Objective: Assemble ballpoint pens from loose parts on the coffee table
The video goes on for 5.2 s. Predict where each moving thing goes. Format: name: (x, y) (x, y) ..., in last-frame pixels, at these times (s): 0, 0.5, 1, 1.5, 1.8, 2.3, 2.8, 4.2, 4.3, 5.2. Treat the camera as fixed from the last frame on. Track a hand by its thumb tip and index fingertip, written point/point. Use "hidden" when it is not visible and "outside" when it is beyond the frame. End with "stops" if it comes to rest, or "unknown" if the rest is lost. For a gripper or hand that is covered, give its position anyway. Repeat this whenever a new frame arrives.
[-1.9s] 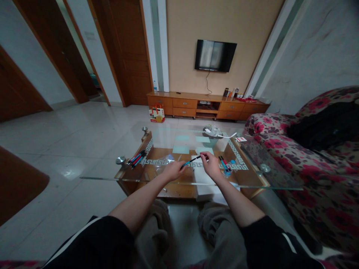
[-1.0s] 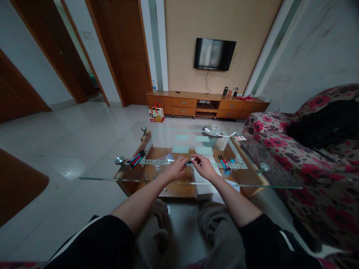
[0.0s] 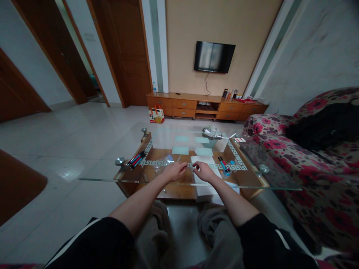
right hand: (194, 169)/(193, 167) (196, 170)/(194, 169) (194, 166)/(191, 166) (194, 167)/(191, 166) (193, 167)/(190, 166) (193, 167)/(191, 166) (191, 166)/(191, 168) (190, 166)/(192, 168) (190, 166)/(192, 169) (195, 159)/(194, 168)

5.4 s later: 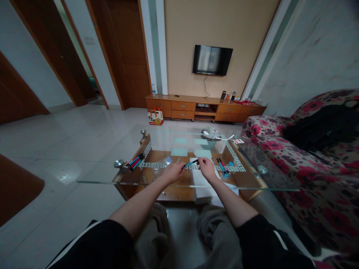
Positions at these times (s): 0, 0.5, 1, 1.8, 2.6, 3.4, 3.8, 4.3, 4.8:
blue and black pen: (191, 164) (195, 160) (193, 162) (223, 160) (220, 165) stops
blue and black pen: hidden hidden hidden hidden hidden hidden (137, 159) (150, 158) (177, 171)
left hand: (185, 169)/(186, 167) (189, 174)/(192, 165) (190, 177)/(191, 168) (184, 177)/(185, 171) (168, 170)/(168, 167) unknown
right hand: (200, 157)/(198, 165) (192, 161)/(193, 165) (191, 165)/(191, 168) (224, 161)/(225, 159) (230, 166)/(231, 165) (204, 169)/(202, 165) (202, 167)/(200, 164) (201, 166)/(199, 164) (190, 168)/(188, 167)

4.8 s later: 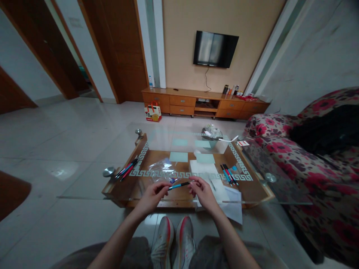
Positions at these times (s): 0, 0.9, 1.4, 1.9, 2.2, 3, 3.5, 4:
left hand: (169, 188)/(172, 186) (173, 193)/(174, 190) (172, 192)/(174, 191) (171, 190)/(173, 192) (171, 190)/(173, 192) (170, 190)/(171, 194) (170, 189)/(172, 195) (173, 194)/(175, 201)
right hand: (192, 183)/(190, 180) (191, 185)/(192, 197) (190, 185)/(190, 196) (190, 186)/(188, 196) (189, 187)/(188, 194) (191, 185)/(192, 195) (190, 188)/(190, 187) (196, 183)/(195, 180)

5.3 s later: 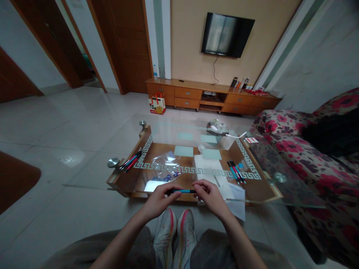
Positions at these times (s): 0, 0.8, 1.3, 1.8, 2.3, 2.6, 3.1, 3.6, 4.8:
short black pen collar: hidden (195, 187) (210, 175) (208, 181) stops
black pen grip tube: hidden hidden (193, 185) (191, 182) (191, 182) (193, 186) (193, 193) stops
right hand: (196, 186)/(193, 186) (193, 190)/(194, 186) (210, 177)/(208, 174) (209, 184)/(207, 179) (210, 185)/(208, 178) (213, 178)/(212, 174) (197, 188)/(196, 203) (196, 190)/(194, 201) (195, 192)/(195, 203)

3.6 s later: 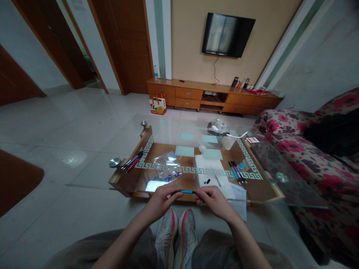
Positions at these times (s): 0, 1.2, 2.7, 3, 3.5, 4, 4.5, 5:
black pen grip tube: (194, 193) (193, 193) (191, 192) (191, 192) (192, 190) (192, 190) (194, 187) (207, 176)
right hand: (197, 190)/(196, 201) (196, 192)/(196, 203) (193, 193)/(194, 195) (194, 191)/(196, 195) (196, 190)/(196, 189) (197, 189)/(196, 188) (199, 187)/(199, 186) (212, 177)/(211, 175)

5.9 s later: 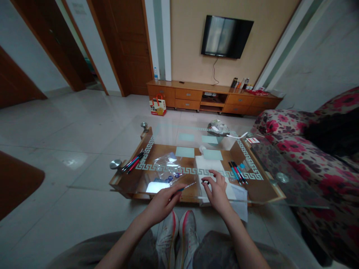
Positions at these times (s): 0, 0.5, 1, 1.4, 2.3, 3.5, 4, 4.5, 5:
thin white ink refill: (190, 185) (190, 185) (190, 185) (191, 188) (190, 186) (189, 185) (192, 189) (195, 188) (198, 188)
right hand: (206, 183)/(203, 180) (206, 183)/(204, 179) (207, 181)/(207, 174) (202, 189)/(199, 183) (209, 184)/(208, 183) (214, 184)/(215, 187) (204, 186)/(203, 188) (204, 187)/(204, 189) (195, 189)/(194, 189)

